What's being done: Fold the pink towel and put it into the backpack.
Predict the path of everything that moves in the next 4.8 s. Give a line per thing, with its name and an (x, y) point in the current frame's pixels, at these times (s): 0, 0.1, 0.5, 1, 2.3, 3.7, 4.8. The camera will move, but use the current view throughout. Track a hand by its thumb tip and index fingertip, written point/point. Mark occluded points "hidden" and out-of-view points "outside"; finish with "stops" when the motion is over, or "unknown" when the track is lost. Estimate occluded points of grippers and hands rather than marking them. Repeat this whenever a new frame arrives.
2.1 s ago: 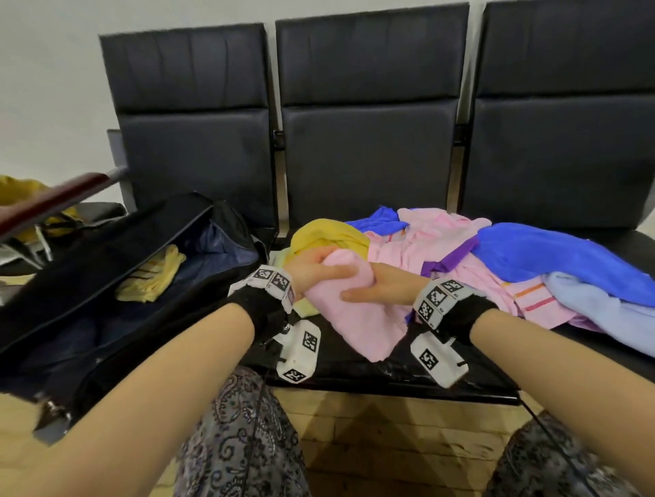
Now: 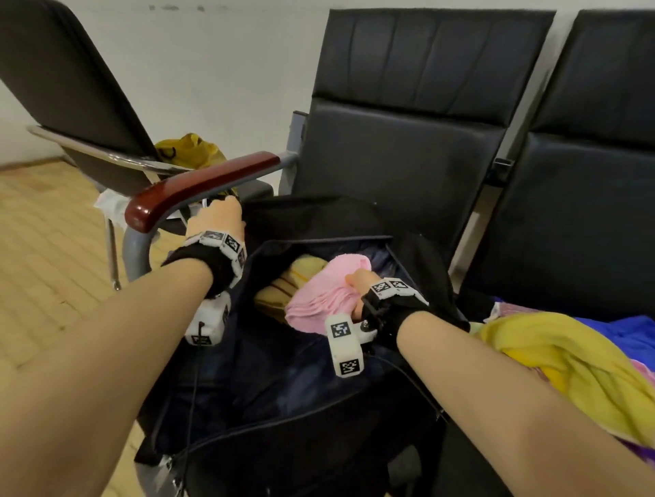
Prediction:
pink towel: hidden (316, 289) (292, 269) (283, 282) (307, 283) stops
black backpack with navy lining: (302, 354) (298, 349) (299, 334) (304, 329) outside stops
left hand: (241, 221)/(227, 214) (238, 211)/(224, 205) (236, 210)/(221, 206) (246, 218)/(230, 213) (386, 213)/(383, 216) outside outside

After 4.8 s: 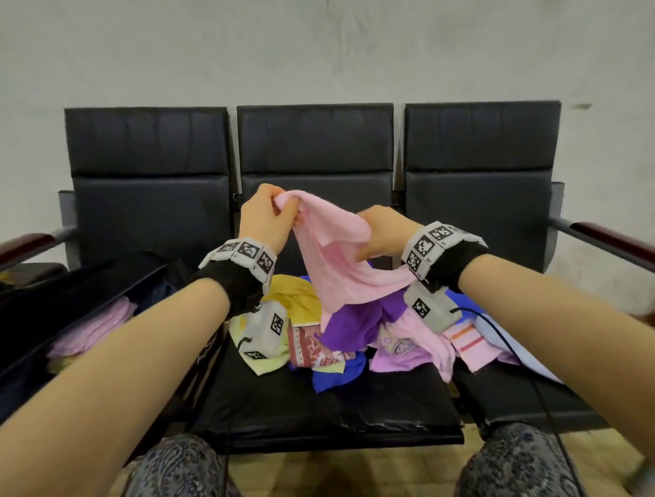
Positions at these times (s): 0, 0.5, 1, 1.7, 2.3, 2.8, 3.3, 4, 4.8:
pink towel: (336, 251) (312, 262) (331, 310) (294, 298) (318, 329) (329, 358) (339, 359) (351, 352) (349, 350)
left hand: (292, 195)/(285, 195) (255, 225)/(250, 221) (301, 258)/(308, 258) (194, 238)/(192, 246) (267, 277)/(264, 291) (287, 364)/(281, 369) (294, 385)/(309, 363) (329, 377)/(329, 372) (348, 362)/(344, 366)
right hand: (354, 258)/(358, 243) (337, 204)/(333, 214) (323, 266)/(333, 256) (391, 269)/(393, 274) (372, 262)/(371, 269) (354, 373)/(354, 370) (354, 378)/(354, 379) (348, 377)/(348, 371) (345, 368)/(343, 366)

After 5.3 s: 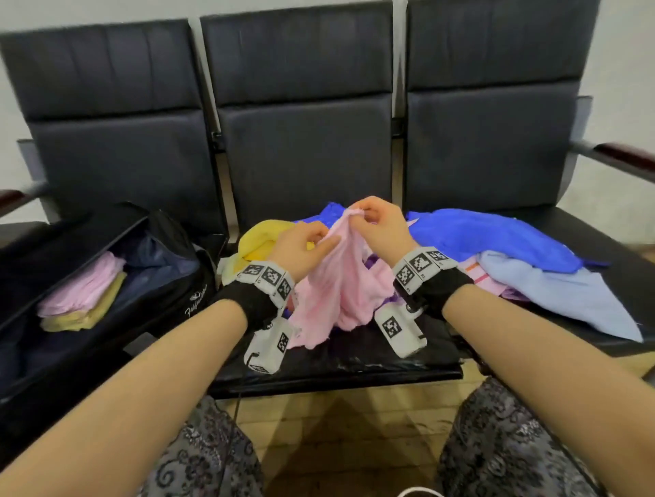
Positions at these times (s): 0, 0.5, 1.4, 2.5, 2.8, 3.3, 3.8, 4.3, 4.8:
pink towel: (338, 287) (351, 246) (349, 247) (334, 226) (325, 198) (336, 285) (323, 286) (297, 286) (301, 322)
left hand: (343, 234)/(332, 247) (344, 276)/(331, 261) (248, 232)/(241, 235) (220, 163)/(214, 170) (192, 105)/(181, 96) (323, 224)/(297, 201) (312, 214)/(284, 223) (223, 220)/(214, 227) (231, 311)/(222, 319)
right hand: (355, 217)/(348, 213) (369, 102)/(362, 104) (427, 115)/(417, 119) (444, 110)/(437, 98) (467, 81)/(464, 72) (327, 190)/(340, 190) (327, 279)/(335, 266) (352, 276)/(356, 281) (358, 297)/(354, 298)

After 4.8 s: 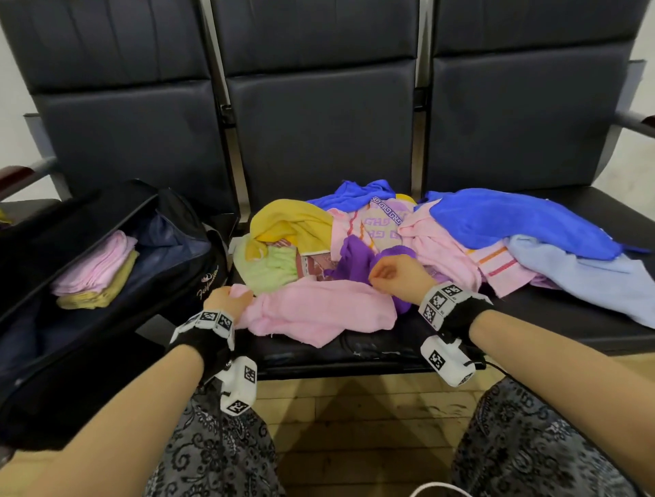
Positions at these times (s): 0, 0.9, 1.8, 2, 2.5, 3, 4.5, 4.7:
pink towel: (315, 307) (317, 308) (324, 308) (323, 309) (325, 300) (295, 263) (343, 254) (344, 252)
left hand: (243, 295)/(235, 303) (265, 315)/(261, 315) (262, 319)/(260, 318) (263, 318)/(261, 317) (254, 305)/(256, 309) (171, 206)/(188, 225) (329, 155)/(310, 166) (344, 149)/(325, 164)
right hand: (376, 284)/(371, 285) (375, 300)/(372, 297) (387, 297)/(389, 294) (381, 297)/(384, 292) (387, 257)/(393, 259) (386, 235)/(399, 229) (346, 156)/(347, 166) (340, 157)/(336, 157)

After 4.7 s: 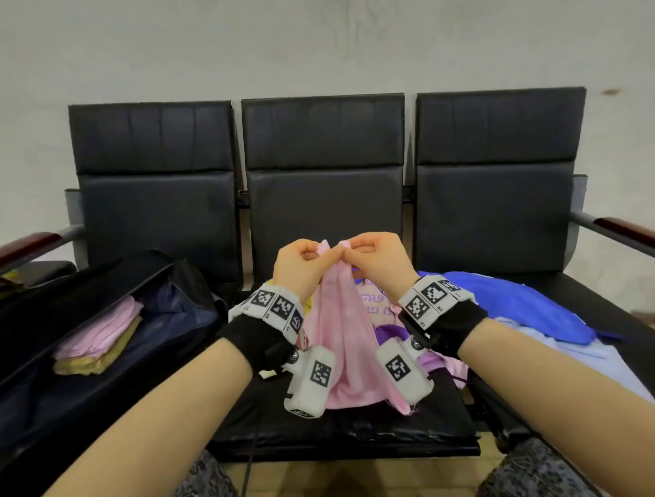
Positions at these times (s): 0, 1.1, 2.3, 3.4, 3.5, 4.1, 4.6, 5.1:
pink towel: (343, 330) (338, 310) (321, 297) (274, 232) (271, 240) (307, 406) (302, 406) (297, 396)
left hand: (346, 245)/(329, 254) (318, 262)/(311, 251) (287, 198)/(280, 215) (242, 187)/(231, 204) (243, 203)/(242, 218) (278, 406)/(271, 401) (253, 392)/(259, 386) (258, 368)/(252, 367)
right hand: (342, 249)/(339, 249) (370, 200)/(359, 195) (369, 211)/(371, 214) (318, 196)/(322, 201) (318, 209)/(322, 213) (352, 377)/(352, 372) (333, 378)/(341, 373) (318, 359)/(322, 347)

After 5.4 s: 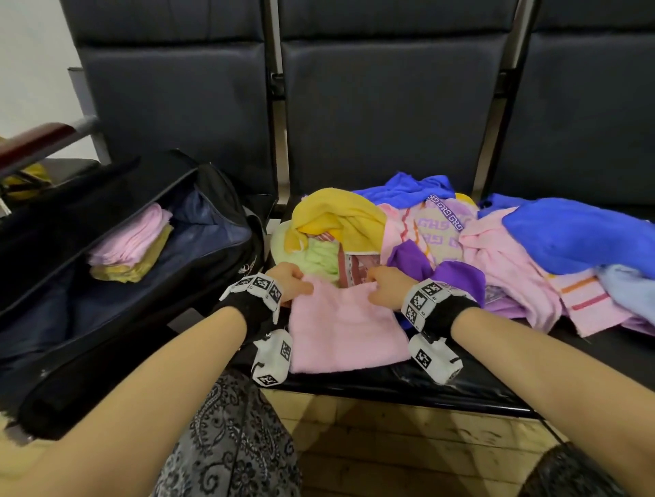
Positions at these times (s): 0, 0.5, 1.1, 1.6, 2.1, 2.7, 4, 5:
pink towel: (344, 328) (336, 298) (370, 306) (369, 298) (345, 273) (350, 277) (352, 350) (342, 343)
left hand: (312, 291)/(303, 283) (338, 250)/(338, 246) (369, 242)/(359, 238) (369, 217)/(355, 222) (313, 232)/(306, 202) (305, 272)/(306, 262) (345, 314)/(325, 325) (329, 334)/(319, 332)
right hand: (372, 292)/(368, 278) (388, 293)/(387, 286) (374, 303)/(388, 289) (379, 292)/(408, 287) (389, 272)/(415, 273) (404, 294)/(384, 276) (380, 352)/(361, 331) (342, 384)/(342, 358)

